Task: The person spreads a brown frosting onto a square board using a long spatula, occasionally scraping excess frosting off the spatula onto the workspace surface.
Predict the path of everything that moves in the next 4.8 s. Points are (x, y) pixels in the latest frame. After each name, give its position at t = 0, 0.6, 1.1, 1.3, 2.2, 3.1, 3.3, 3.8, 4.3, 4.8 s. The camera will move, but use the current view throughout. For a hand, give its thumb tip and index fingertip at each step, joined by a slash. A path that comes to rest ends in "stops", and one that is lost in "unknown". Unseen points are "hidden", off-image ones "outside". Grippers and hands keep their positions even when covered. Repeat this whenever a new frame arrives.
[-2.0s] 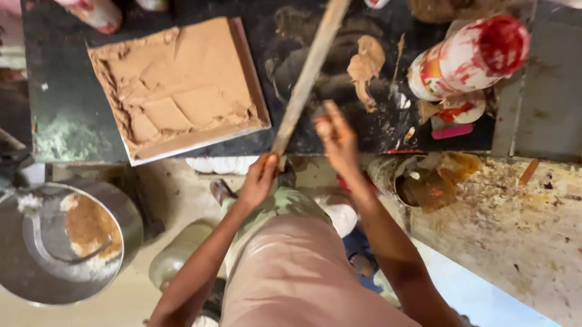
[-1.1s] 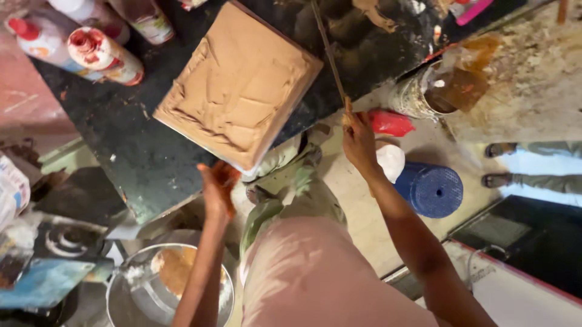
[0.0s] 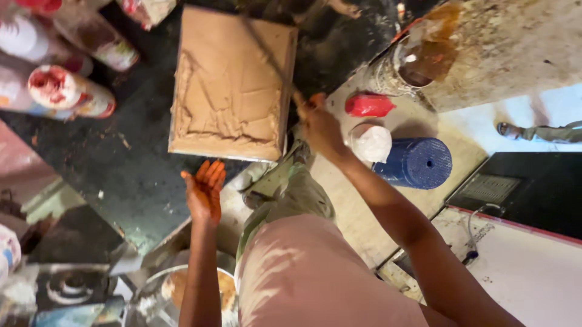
rectangular brown frosted cake on a board: (233, 84) (233, 84) (233, 84) (233, 84) (233, 84) (218, 79) (233, 86) (225, 123) (199, 108) (210, 91)
long metal spatula with wooden handle: (284, 80) (289, 56) (292, 36) (286, 51) (308, 42) (303, 58) (311, 57) (335, 11) (330, 25) (334, 43)
left hand: (183, 175)/(209, 162) (242, 151)/(246, 139) (283, 135)/(285, 134) (282, 145)/(284, 148) (300, 123)/(307, 133) (135, 143)/(133, 130) (181, 176)/(186, 164) (207, 201)/(227, 174) (250, 161)/(261, 132) (224, 174)/(248, 156)
right hand: (307, 120)/(296, 95) (302, 98)/(295, 87) (300, 48)/(291, 36) (301, 12)/outside (330, 66)/(321, 55) (298, 87)/(293, 91) (307, 75)/(308, 83) (342, 41)/(339, 48) (347, 58)/(334, 42) (338, 73)/(328, 67)

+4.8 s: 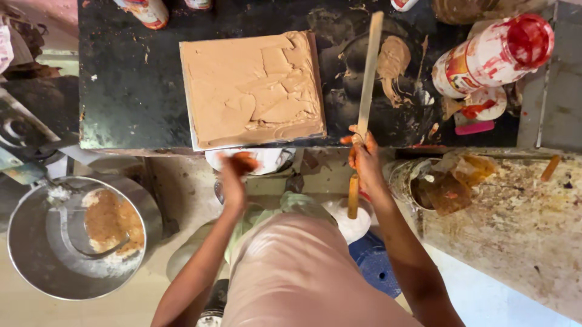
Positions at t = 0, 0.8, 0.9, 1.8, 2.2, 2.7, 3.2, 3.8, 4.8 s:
rectangular brown frosted cake on a board: (252, 89) (255, 94) (255, 89) (240, 75) stops
long metal spatula with wooden handle: (365, 114) (346, 144) (343, 140) (332, 89) (325, 85) (288, 105) (308, 87) (350, 99) (359, 99)
left hand: (218, 156)/(247, 155) (169, 43)/(185, 41) (168, 36)/(185, 38) (170, 103)/(154, 85) (170, 102)/(155, 83) (173, 102)/(160, 85) (274, 155)/(270, 133) (309, 151)/(311, 145) (295, 164)/(299, 165)
right hand: (355, 137)/(351, 128) (334, 142)/(333, 142) (332, 141)/(331, 141) (330, 125)/(335, 99) (325, 124)/(328, 99) (295, 142)/(293, 122) (302, 103)/(305, 96) (369, 85)/(370, 82) (344, 117)/(340, 106)

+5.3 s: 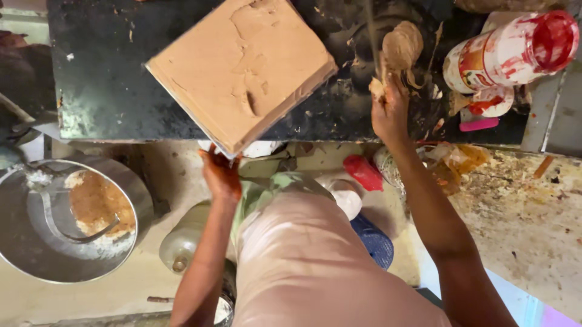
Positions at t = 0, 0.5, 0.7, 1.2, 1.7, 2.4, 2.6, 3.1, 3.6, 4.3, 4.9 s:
rectangular brown frosted cake on a board: (241, 68) (214, 94) (213, 94) (214, 90) (219, 95) (207, 82) (207, 82) (207, 82) (207, 82) (225, 123) (230, 81)
long metal spatula with wooden handle: (377, 65) (303, 64) (297, 60) (292, 80) (275, 126) (380, 86) (379, 101) (333, 95) (382, 94) (356, 74) (323, 98)
left hand: (198, 152)/(217, 143) (129, 164)/(157, 154) (137, 170)/(164, 150) (136, 167)/(168, 145) (133, 161)/(169, 142) (327, 146)/(325, 151) (322, 152)/(318, 158) (295, 159)/(292, 165) (137, 153)/(147, 152) (138, 182)/(167, 148) (180, 146)/(206, 139)
right hand: (374, 92)/(377, 72) (322, 94)/(317, 73) (316, 92)/(309, 71) (312, 106)/(297, 83) (311, 145)/(296, 132) (387, 87)/(389, 72) (430, 72)/(438, 54) (409, 104)/(426, 85) (368, 117)/(361, 116) (356, 102)/(351, 93) (334, 140)/(334, 125)

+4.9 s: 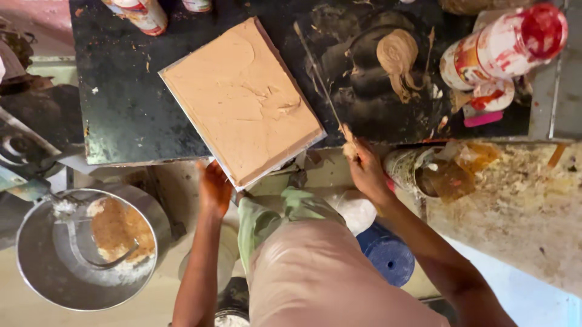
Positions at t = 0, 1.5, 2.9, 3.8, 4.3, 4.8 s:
rectangular brown frosted cake on a board: (242, 102) (264, 101) (250, 111) (250, 111) (239, 115) (241, 114)
long metal spatula with wooden handle: (334, 111) (279, 144) (350, 134) (377, 90) (319, 73) (322, 80)
left hand: (199, 167)/(222, 158) (240, 158)/(253, 160) (301, 190)/(299, 198) (226, 190)/(241, 196) (211, 190)/(232, 166) (175, 165)/(200, 150)
right hand: (348, 151)/(347, 136) (302, 178)/(293, 157) (469, 71)/(482, 63) (371, 121)/(364, 111) (344, 111)/(341, 94) (335, 116)/(333, 92)

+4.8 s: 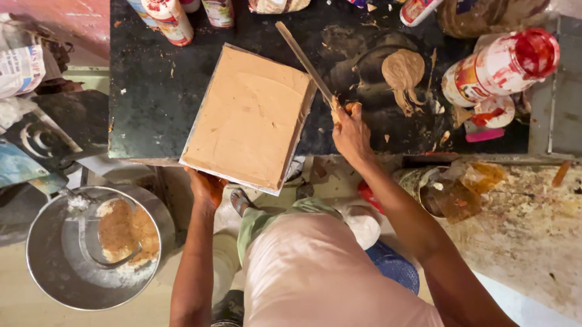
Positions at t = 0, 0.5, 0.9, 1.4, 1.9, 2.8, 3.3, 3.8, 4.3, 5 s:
rectangular brown frosted cake on a board: (249, 118) (251, 114) (248, 113) (251, 113) (251, 113) (251, 113) (253, 116) (270, 110) (275, 96) (275, 96)
long metal spatula with wooden handle: (326, 93) (315, 97) (283, 124) (273, 130) (359, 96) (358, 103) (347, 94) (307, 87) (299, 95) (290, 60)
left hand: (184, 164)/(209, 153) (190, 161)/(215, 152) (189, 160)/(215, 154) (186, 168)/(193, 162) (318, 163)/(318, 156) (331, 165)/(328, 157) (220, 181)/(230, 177) (258, 174)/(268, 170) (201, 110)/(196, 103) (203, 50)/(198, 58)
right hand: (336, 126)/(335, 105) (329, 132)/(325, 108) (306, 155)/(296, 131) (296, 162)/(287, 157) (357, 107)/(353, 96) (348, 137)/(346, 120) (364, 132)/(359, 117) (347, 116)/(343, 94) (347, 114)/(348, 91) unknown

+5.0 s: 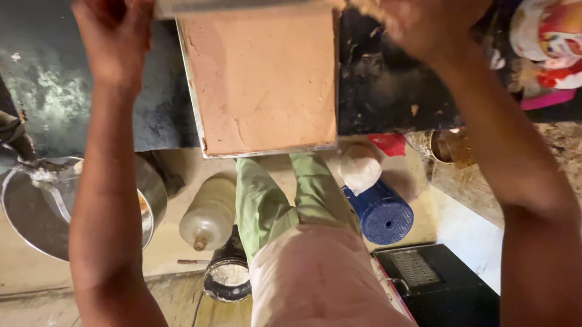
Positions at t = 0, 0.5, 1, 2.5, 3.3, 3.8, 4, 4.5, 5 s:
long metal spatula with wooden handle: (296, 4) outside outside (316, 130) (341, 147) (441, 79) (452, 84) (440, 96) (389, 121)
left hand: outside/(141, 13) outside outside (206, 128)/(194, 139) (163, 144)/(188, 155) (391, 159)/(394, 148) (390, 159)/(392, 149) (366, 174)/(367, 158) (300, 189)/(302, 171)

